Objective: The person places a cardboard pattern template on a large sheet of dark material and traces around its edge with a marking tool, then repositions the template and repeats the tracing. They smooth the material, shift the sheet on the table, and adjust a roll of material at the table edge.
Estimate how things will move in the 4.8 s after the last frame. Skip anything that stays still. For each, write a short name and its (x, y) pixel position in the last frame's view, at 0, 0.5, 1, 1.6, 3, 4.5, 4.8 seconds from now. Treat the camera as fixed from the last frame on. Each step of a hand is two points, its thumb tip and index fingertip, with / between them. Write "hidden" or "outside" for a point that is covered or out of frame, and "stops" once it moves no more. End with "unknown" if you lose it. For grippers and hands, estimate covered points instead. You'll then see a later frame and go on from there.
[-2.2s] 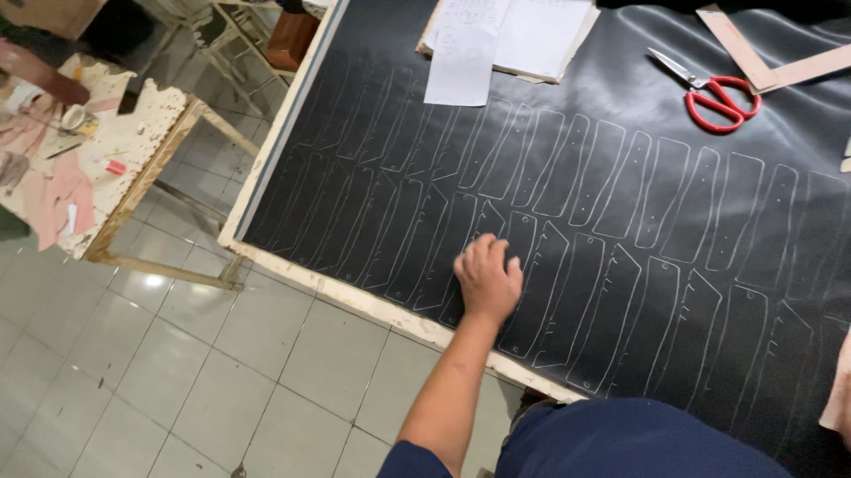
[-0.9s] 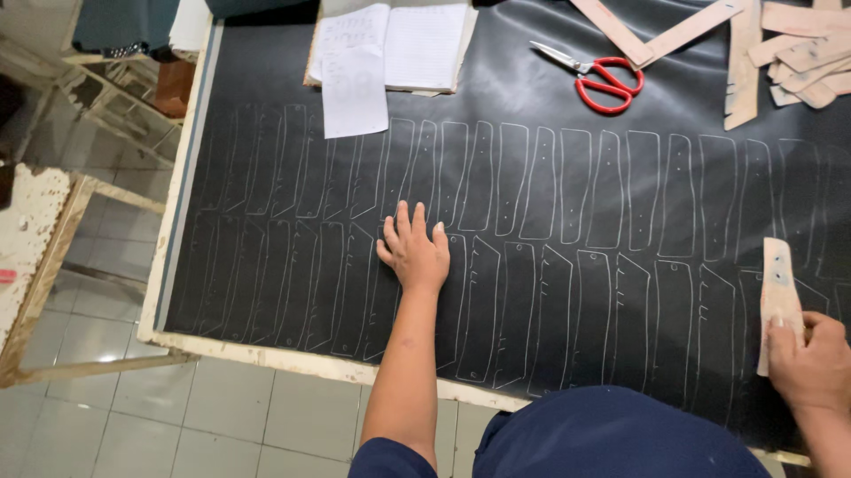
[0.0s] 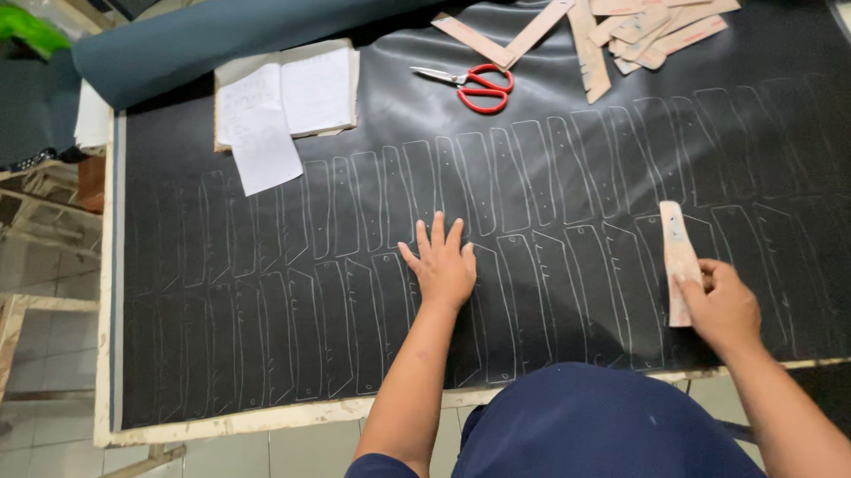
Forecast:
tapered cardboard pattern template: (681, 263) (711, 296) (710, 299) (712, 302) (711, 303) (736, 270) (850, 282)
left hand: (471, 248)/(458, 222) (529, 236)/(515, 214) (603, 226)/(585, 204) (672, 253)/(637, 201) (681, 259)/(636, 204) (673, 247)/(639, 204) (673, 248)/(639, 204)
right hand: (681, 279)/(700, 265) (713, 313)/(734, 298) (719, 316)/(726, 299) (715, 281)/(719, 257) (786, 217)/(816, 190) (765, 298)/(763, 293) outside

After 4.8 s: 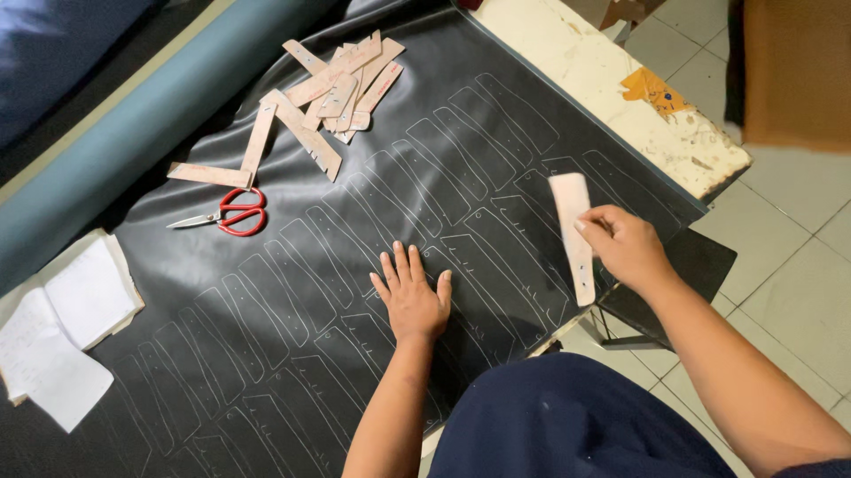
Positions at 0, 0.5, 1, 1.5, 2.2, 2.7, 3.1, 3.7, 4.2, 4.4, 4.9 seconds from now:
tapered cardboard pattern template: (574, 234) (600, 194) (602, 185) (459, 260) (327, 295) stops
large black sheet with traced outlines: (312, 279) (312, 279) (312, 279) (312, 279) (312, 279) (312, 279) (312, 279) (314, 303) (306, 299) stops
left hand: (448, 272)/(408, 247) (447, 273)/(408, 246) (448, 274)/(409, 247) (370, 365)/(344, 343) (276, 473)/(236, 469) outside/(242, 471) outside outside outside outside outside
right hand: (584, 231)/(585, 222) (629, 188)/(644, 167) (613, 231)/(636, 217) (483, 293)/(487, 288) (405, 336)/(399, 313) (404, 367)/(398, 338) (381, 464)/(375, 428) (380, 467)/(365, 449) (391, 436)/(382, 425) (395, 443)/(387, 438) (400, 451)/(393, 443)

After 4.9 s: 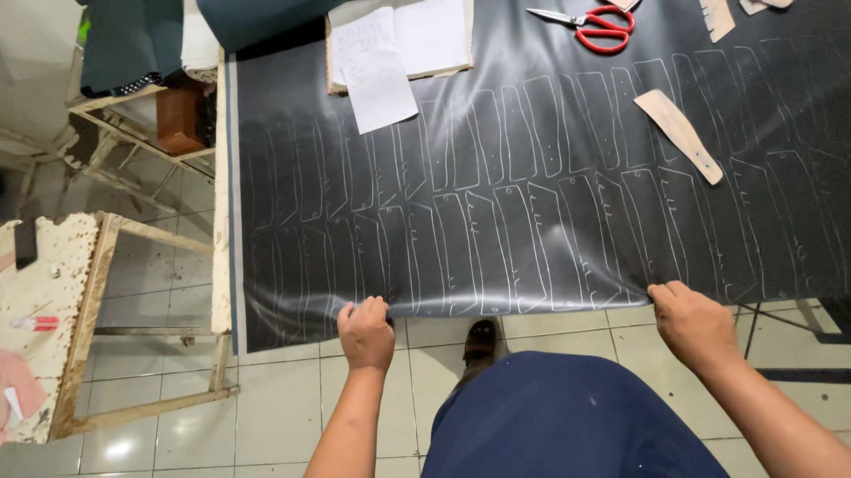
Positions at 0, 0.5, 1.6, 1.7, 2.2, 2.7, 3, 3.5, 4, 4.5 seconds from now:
tapered cardboard pattern template: (679, 134) (679, 134) (679, 134) (679, 134) (683, 131) (648, 138) (642, 149) (509, 165) (330, 126) (327, 122)
large black sheet with traced outlines: (572, 153) (566, 174) (560, 179) (555, 181) (548, 183) (531, 182) (526, 153) stops
left hand: (378, 312)/(384, 306) (382, 324)/(388, 318) (384, 330)/(390, 318) (383, 330)/(389, 317) (379, 332)/(386, 316) (390, 336)/(395, 317) (416, 351)/(402, 330) (378, 276)/(369, 263) (292, 184)/(279, 165) (287, 185)/(278, 166)
right hand: (659, 299)/(653, 290) (661, 311)/(656, 296) (650, 316)/(647, 310) (646, 302)/(642, 298) (705, 180)/(714, 186) (661, 192)/(653, 194) (647, 204)/(640, 204) (541, 205)/(536, 206) (357, 159)/(362, 160) (333, 71)/(325, 34)

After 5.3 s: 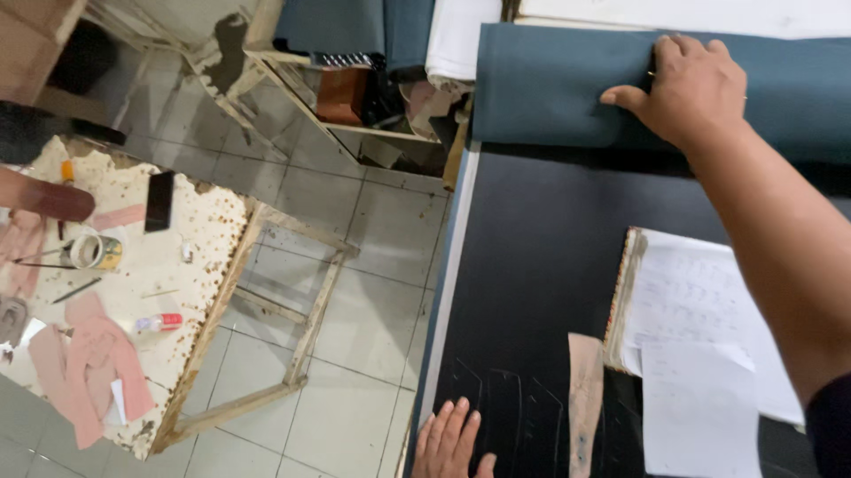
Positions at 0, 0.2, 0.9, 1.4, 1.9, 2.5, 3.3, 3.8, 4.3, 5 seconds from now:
teal roll of material: (665, 93) (694, 102) (757, 142) (757, 142) (757, 142) (757, 142) (776, 80) outside outside outside
open notebook: (711, 312) (711, 312) (769, 337) (772, 341) (778, 354) (778, 354) (778, 354) (778, 354) (784, 359) (826, 232)
loose white paper slip: (699, 409) (699, 409) (758, 476) outside outside stops
left hand: (486, 457)/(472, 419) (491, 454)/(476, 413) (496, 451)/(481, 407) (453, 471)/(462, 431) (402, 416)/(414, 390) (497, 216)/(492, 151) (584, 77)/(572, 12) (604, 44)/outside outside outside
right hand: (604, 100)/(662, 43) (638, 133)/(689, 76) (637, 343)/(670, 315) (646, 337)/(673, 317) (501, 412)/(523, 396) (492, 435)/(517, 418) (510, 399)/(552, 409) (502, 407)/(543, 418) (637, 376)/(654, 417) (699, 271)/(715, 278)

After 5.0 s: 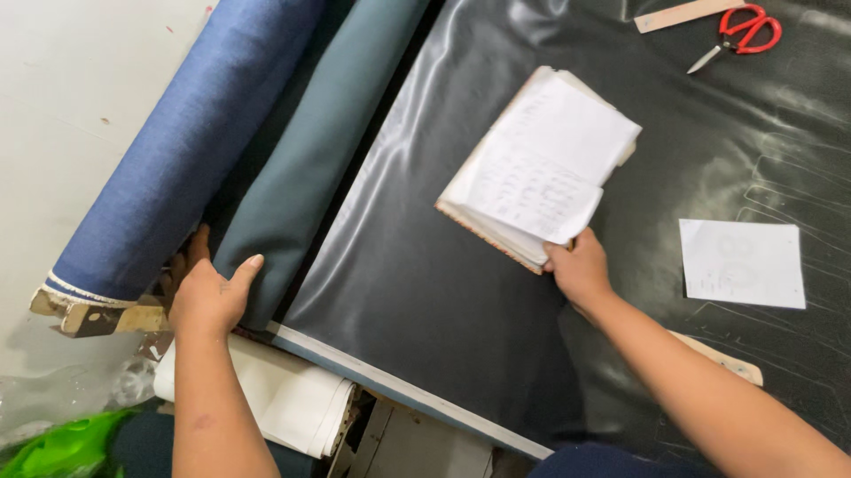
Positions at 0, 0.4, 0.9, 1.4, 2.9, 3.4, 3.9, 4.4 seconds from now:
large black sheet with traced outlines: (598, 212) (598, 212) (598, 212) (622, 142) (579, 167) (562, 173) (566, 181) (547, 213)
teal roll of material: (319, 153) (317, 154) (346, 107) (393, 44) (393, 44) hidden hidden hidden
open notebook: (539, 169) (419, 145) stops
left hand: (260, 260)/(195, 227) (259, 263)/(193, 229) (270, 256)/(200, 228) (504, 330)/(463, 290) outside outside outside outside
right hand: (546, 241)/(551, 229) (443, 213)/(446, 201) (719, 329)/(742, 309) (792, 371)/(808, 388) (816, 147)/(808, 166) (775, 140)/(791, 151) (791, 139)/(803, 145) (818, 232)/(785, 218)

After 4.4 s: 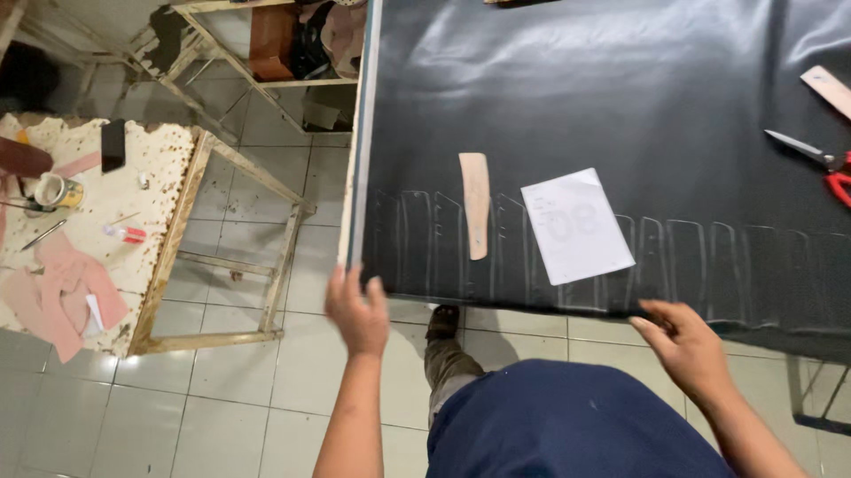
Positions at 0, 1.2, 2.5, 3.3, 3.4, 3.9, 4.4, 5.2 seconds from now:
tapered cardboard pattern template: (476, 203) (445, 190) (387, 127) (385, 127) (385, 128) (385, 128) (385, 128) (397, 132)
left hand: (374, 285)/(356, 269) (399, 164)/(402, 140) (394, 168)/(395, 140) (394, 173)/(395, 143) (394, 173)/(395, 143) (394, 174)/(396, 143) (394, 175)/(396, 144) (436, 185)/(424, 166)
right hand: (636, 323)/(644, 307) (474, 216)/(490, 219) (409, 186)/(422, 145) (408, 185)/(421, 143) (408, 185)/(421, 144) (407, 187)/(421, 144) (407, 186)/(420, 144) (414, 119)/(418, 118)

